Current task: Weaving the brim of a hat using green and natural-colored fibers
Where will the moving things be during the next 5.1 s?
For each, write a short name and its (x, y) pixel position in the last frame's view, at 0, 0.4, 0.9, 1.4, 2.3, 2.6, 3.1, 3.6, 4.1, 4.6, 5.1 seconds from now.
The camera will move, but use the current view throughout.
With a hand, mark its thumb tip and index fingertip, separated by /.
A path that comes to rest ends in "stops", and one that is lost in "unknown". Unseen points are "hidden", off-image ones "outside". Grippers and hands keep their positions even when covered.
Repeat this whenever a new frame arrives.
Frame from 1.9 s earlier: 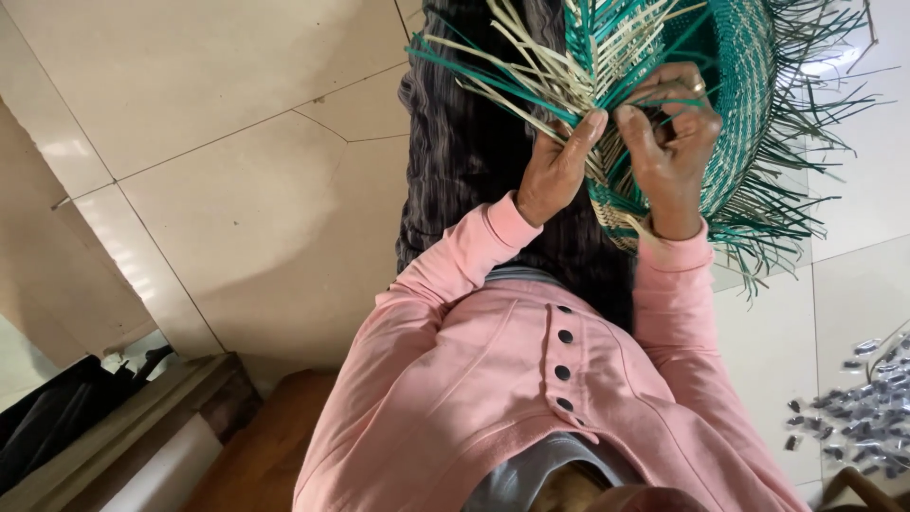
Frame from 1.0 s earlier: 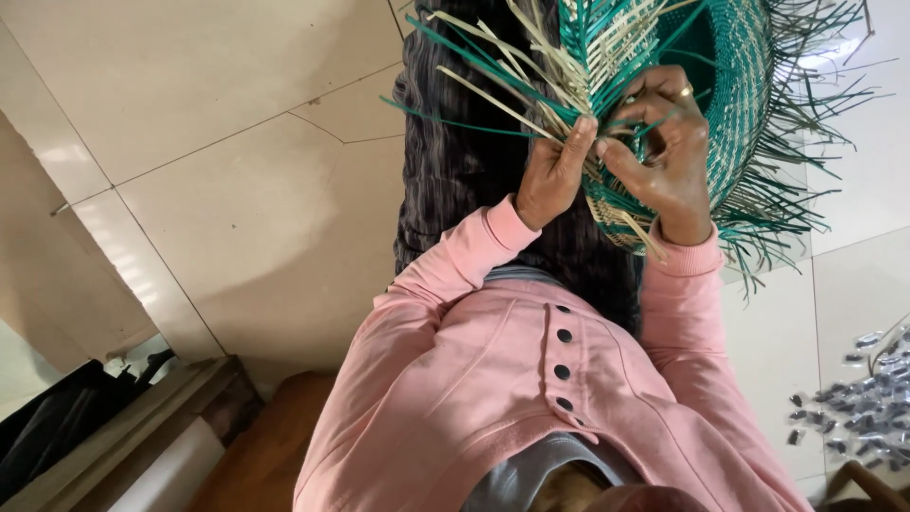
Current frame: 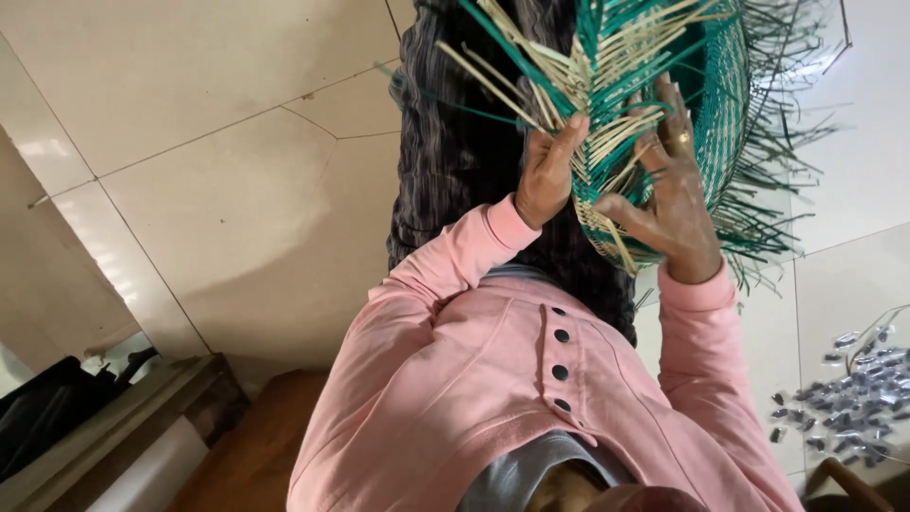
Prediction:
green and natural woven straw hat: (671, 92) (654, 109) (638, 99) (632, 98) (643, 98) (645, 98) (647, 98) (649, 100) (652, 98) (653, 98) (664, 100)
left hand: (582, 147)/(582, 121) (580, 106)/(587, 150) (563, 103)/(586, 137) (572, 121)/(597, 127) (572, 115)/(599, 141) (574, 109)/(607, 123) (581, 117)/(602, 127) (583, 123)/(595, 147) (586, 120)/(600, 143) (582, 126)/(598, 136) (588, 136)/(591, 165)
right hand: (586, 202)/(620, 107) (579, 140)/(606, 157) (576, 137)/(579, 140) (569, 126)/(585, 145) (599, 117)/(597, 130) (587, 125)/(590, 126) (610, 120)/(652, 139) (598, 133)/(602, 126) (594, 136)/(603, 128) (595, 144)/(608, 139) (608, 130)/(615, 135)

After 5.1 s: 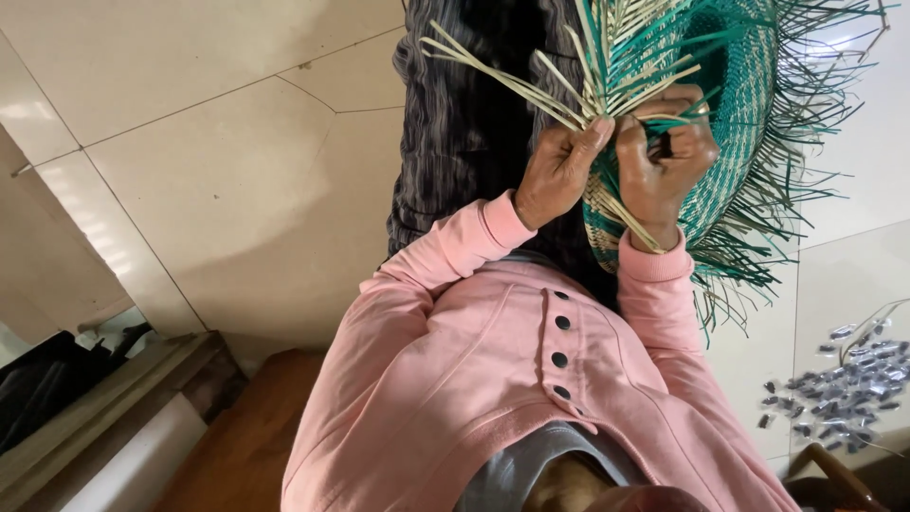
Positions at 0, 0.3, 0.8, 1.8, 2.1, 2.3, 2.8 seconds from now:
left hand: (606, 128)/(605, 159) (617, 108)/(598, 151) (609, 113)/(575, 149) (612, 120)/(606, 152) (614, 125)/(621, 144) (612, 124)/(595, 159) (619, 121)/(610, 150)
right hand: (625, 123)/(632, 128) (622, 130)/(629, 122) (634, 111)/(640, 104) (613, 142)/(624, 135) (621, 128)/(627, 132) (629, 129)/(633, 125) (628, 116)/(634, 114)

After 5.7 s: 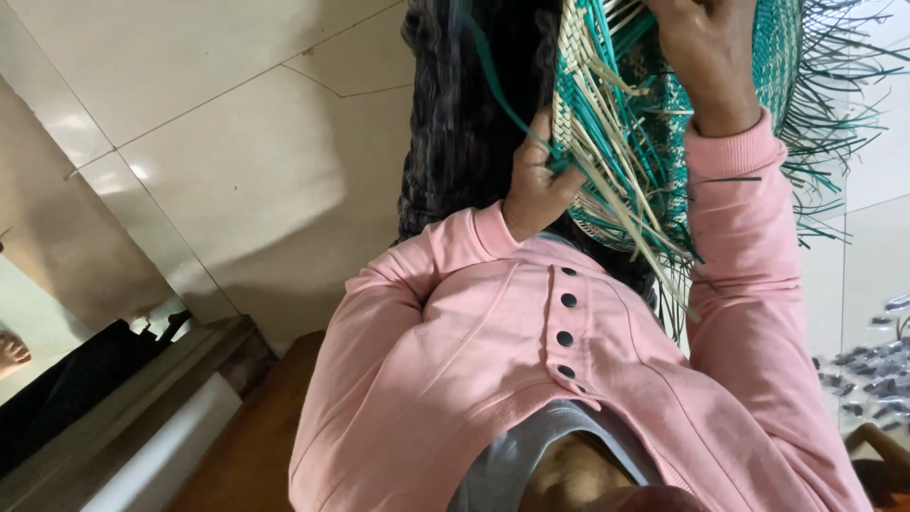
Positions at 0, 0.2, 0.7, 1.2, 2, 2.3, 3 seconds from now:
green and natural woven straw hat: (682, 78) (683, 71) (680, 58) (676, 51) (656, 51) (681, 27) (691, 22)
left hand: (587, 162)/(578, 110) (583, 117)/(578, 105) (578, 117)/(577, 84) (580, 48)/(585, 27) outside (594, 43)/(610, 16) (596, 62)/(607, 29)

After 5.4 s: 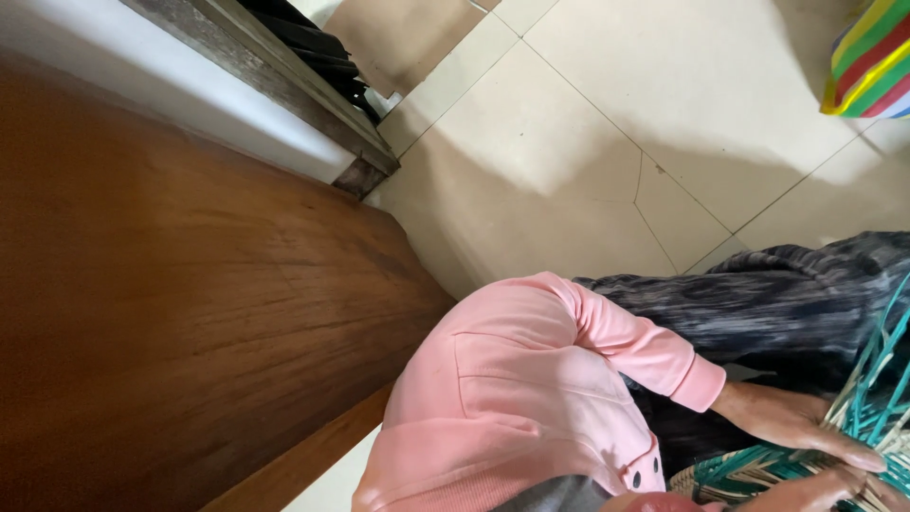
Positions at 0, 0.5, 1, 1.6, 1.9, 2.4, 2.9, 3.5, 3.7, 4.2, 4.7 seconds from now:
green and natural woven straw hat: (846, 476) (849, 480) (855, 493) outside outside outside outside outside outside outside outside
left hand: (862, 459)/(889, 480) (865, 460)/(896, 495) (862, 477)/(882, 498) (793, 427)/(801, 412) (787, 396)/(791, 359) outside outside outside outside outside outside

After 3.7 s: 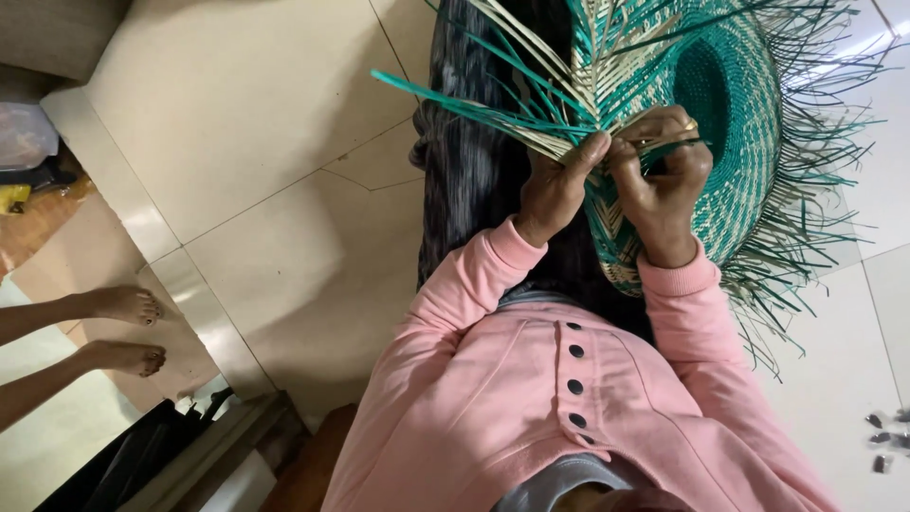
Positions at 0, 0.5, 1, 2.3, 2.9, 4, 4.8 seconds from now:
left hand: (611, 146)/(599, 113) (610, 151)/(606, 125) (610, 148)/(614, 159) (596, 151)/(604, 153) (595, 150)/(603, 139) (598, 163)/(599, 129) (596, 159)/(599, 129)
right hand: (616, 135)/(616, 146) (601, 161)/(613, 149) (612, 152)/(618, 154) (597, 173)/(600, 158) (606, 144)/(609, 146) (617, 166)/(635, 129) (605, 147)/(607, 146)

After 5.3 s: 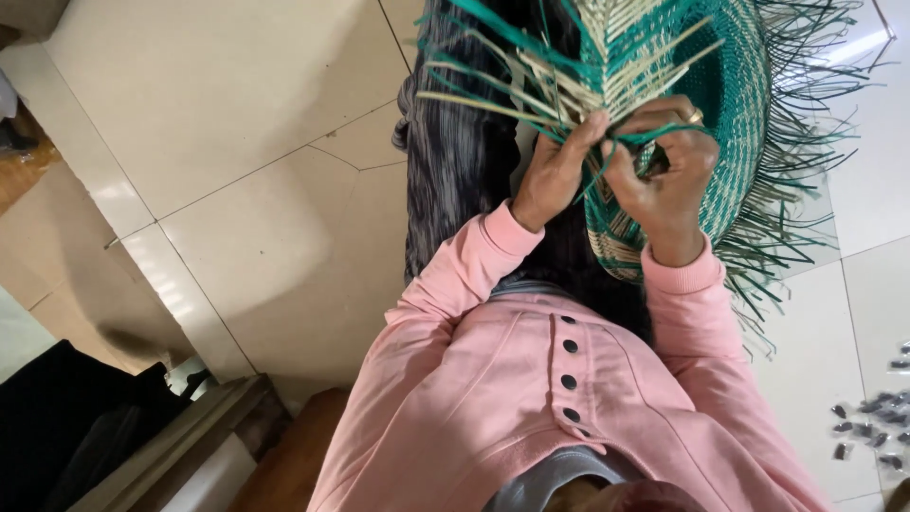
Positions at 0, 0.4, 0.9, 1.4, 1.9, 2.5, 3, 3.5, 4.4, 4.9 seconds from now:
left hand: (591, 133)/(602, 112) (596, 128)/(612, 129) (600, 129)/(605, 150) (593, 132)/(608, 136) (596, 139)/(607, 151) (598, 146)/(608, 158) (576, 140)/(589, 128) (596, 149)/(612, 149) (599, 126)/(613, 129) (593, 140)/(608, 141)
right hand: (608, 145)/(618, 133) (615, 126)/(622, 120) (606, 144)/(615, 134) (603, 145)/(616, 138) (607, 142)/(614, 139) (611, 143)/(620, 142) (595, 216)/(625, 116) (602, 151)/(606, 154) (610, 149)/(617, 142) (626, 141)/(633, 130)

